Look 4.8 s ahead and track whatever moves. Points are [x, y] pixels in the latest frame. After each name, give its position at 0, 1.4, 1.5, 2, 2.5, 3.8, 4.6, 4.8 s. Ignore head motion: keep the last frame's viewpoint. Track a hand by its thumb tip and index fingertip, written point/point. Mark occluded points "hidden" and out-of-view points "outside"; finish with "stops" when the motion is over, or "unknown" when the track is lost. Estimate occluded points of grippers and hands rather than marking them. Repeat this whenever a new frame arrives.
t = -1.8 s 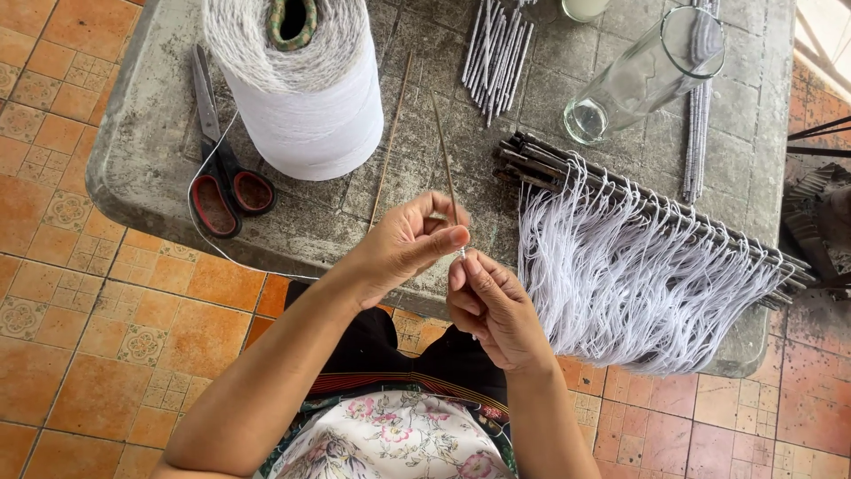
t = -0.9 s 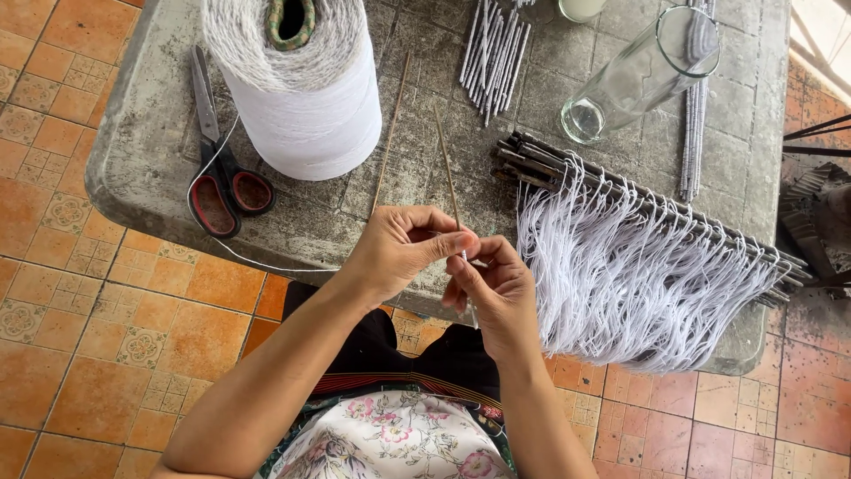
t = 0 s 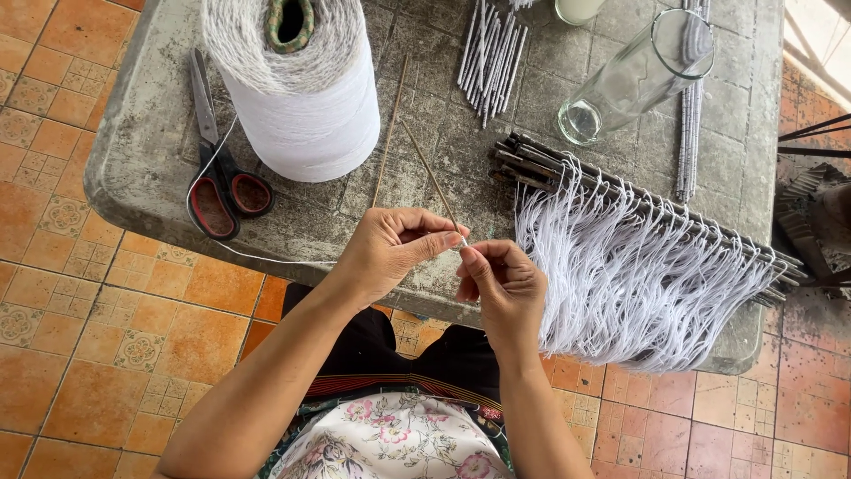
thin wooden stick: [455, 226] [451, 231] [453, 232] [449, 233] [447, 236] [487, 247] [495, 280] [491, 268]
strand of white thread: [237, 251] [246, 244] [246, 244] [247, 246] [261, 234] [331, 243] [335, 224] [364, 200]
left hand: [463, 239]/[465, 232] [454, 241]/[460, 238] [449, 238]/[455, 235] [463, 237]/[461, 228] [476, 250]/[467, 251] [473, 319]/[467, 328] [463, 252]/[451, 267] [478, 241]/[476, 261]
right hand: [461, 252]/[465, 259] [457, 244]/[464, 245] [456, 246]/[459, 248] [458, 251]/[437, 265] [467, 258]/[450, 287] [504, 258]/[499, 252] [509, 286]/[502, 286] [504, 275]/[496, 278]

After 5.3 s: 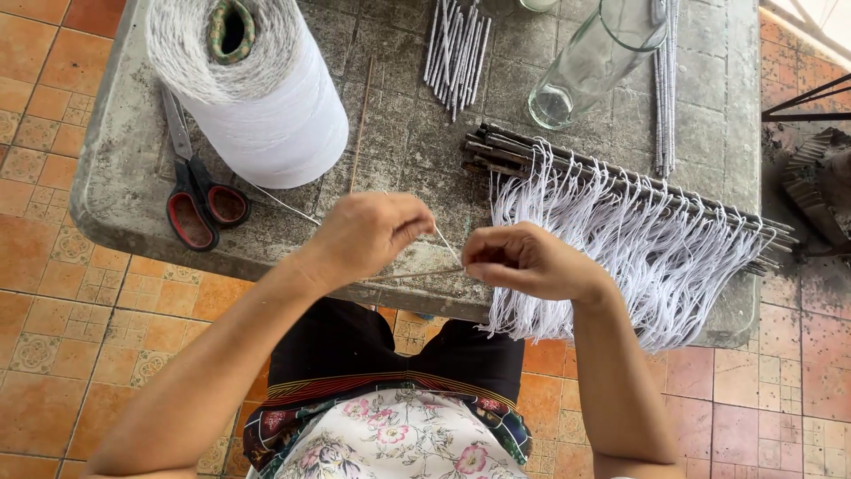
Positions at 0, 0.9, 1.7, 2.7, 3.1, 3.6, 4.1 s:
thin wooden stick: [463, 270] [471, 240] [484, 275] [661, 216] [568, 190] [482, 227] [497, 257]
strand of white thread: [303, 216] [328, 239] [325, 231] [400, 93] [330, 179] [252, 275] [270, 241]
left hand: [430, 224]/[431, 233] [444, 298]/[450, 296] [437, 281]/[448, 292] [140, 24]/[140, 32] [263, 343]/[307, 367] [464, 262]/[479, 245] [475, 262]/[474, 288]
right hand: [473, 272]/[465, 278] [482, 245]/[471, 250] [496, 267]/[498, 275] [763, 175]/[769, 177] [580, 188]/[568, 190] [495, 237]/[491, 243] [489, 262]/[482, 269]

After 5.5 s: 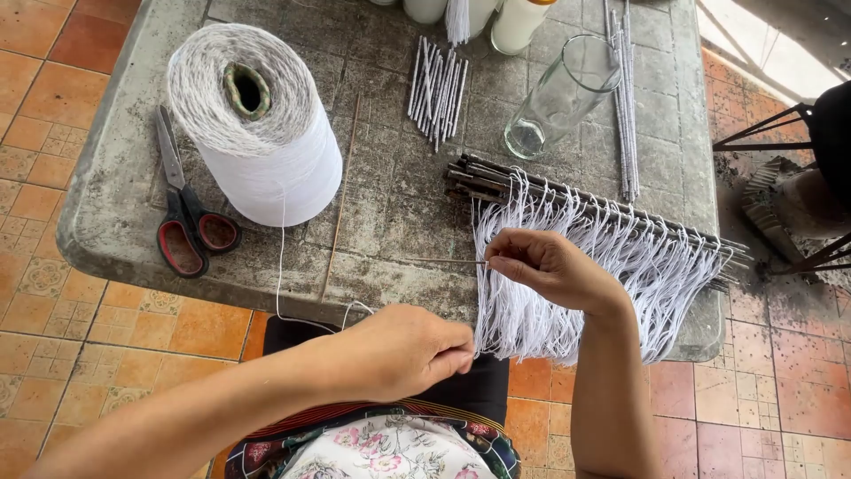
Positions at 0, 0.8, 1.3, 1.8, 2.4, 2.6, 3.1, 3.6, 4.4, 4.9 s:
thin wooden stick: [483, 262] [472, 293] [474, 248] [456, 270] [443, 288] [450, 265] [448, 257] [449, 268] [438, 278] [437, 273]
strand of white thread: [279, 306] [280, 282] [282, 283] [277, 305] [278, 278] [272, 303] [275, 307] [268, 302] [256, 294] [261, 293]
left hand: [466, 343]/[469, 343] [440, 267]/[434, 286] [423, 282]/[419, 293] [428, 320]/[418, 336] [413, 265]/[412, 281] [430, 288]/[431, 304] [427, 310]/[431, 323] [422, 319]/[427, 327] [417, 283]/[419, 303] [411, 288]/[422, 306]
right hand: [489, 262]/[483, 270] [485, 290]/[472, 296] [484, 248]/[477, 263] [462, 271]/[451, 277] [454, 285]/[448, 294] [458, 272]/[448, 281] [456, 262]/[449, 272] [455, 273]/[448, 283] [448, 285]/[439, 295] [449, 277]/[437, 286]

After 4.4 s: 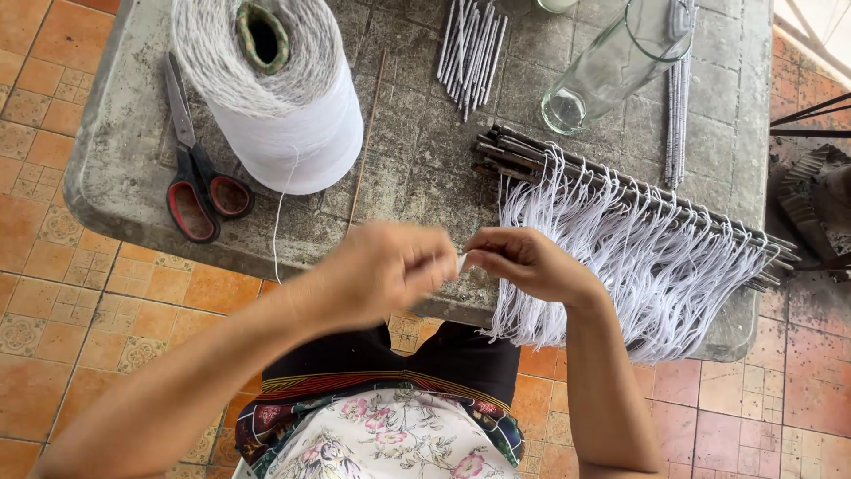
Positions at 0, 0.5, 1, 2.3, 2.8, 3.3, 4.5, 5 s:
thin wooden stick: [464, 254] [464, 249] [460, 270] [468, 266] [466, 267] [463, 277] [449, 268] [457, 266]
strand of white thread: [275, 259] [281, 259] [281, 263] [322, 260] [362, 240] [360, 243] [339, 221] [343, 235]
left hand: [444, 259]/[445, 279] [438, 263]/[447, 283] [448, 247]/[438, 276] [452, 290]/[450, 309] [450, 311]/[446, 323] [446, 321]/[446, 327] [437, 285]/[428, 302] [434, 309]/[431, 320]
right hand: [475, 262]/[464, 271] [477, 254]/[464, 262] [471, 266]/[462, 274] [477, 272]/[468, 278] [474, 273]/[467, 280] [469, 282]/[465, 290] [458, 274]/[447, 283] [466, 274]/[456, 282]

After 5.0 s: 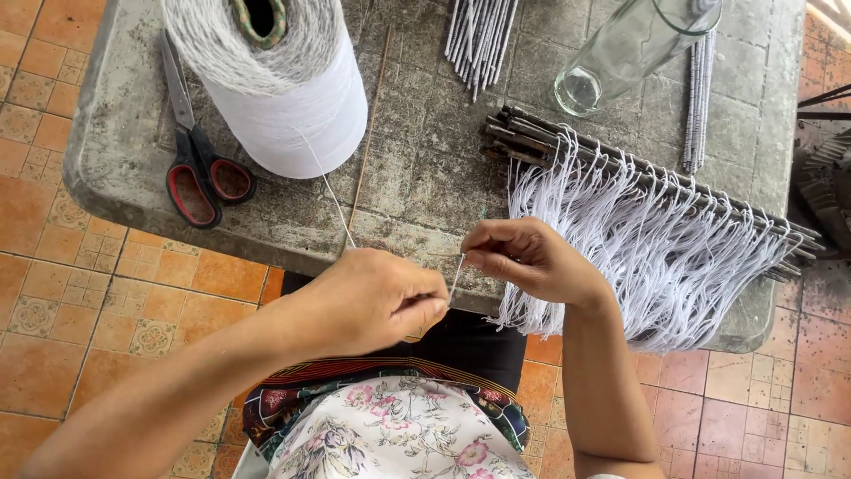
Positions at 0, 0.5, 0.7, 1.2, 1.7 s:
thin wooden stick: [461, 254] [457, 274] [453, 251] [447, 243] [440, 267]
strand of white thread: [343, 222] [339, 210] [327, 211] [336, 216] [331, 196]
left hand: [437, 299]/[434, 310] [426, 279]/[428, 285] [434, 261]/[431, 280] [426, 270]/[426, 284] [418, 256]/[413, 264]
right hand: [471, 263]/[460, 271] [470, 271]/[456, 277] [462, 263]/[448, 269] [455, 250]/[446, 259] [451, 270]/[441, 276]

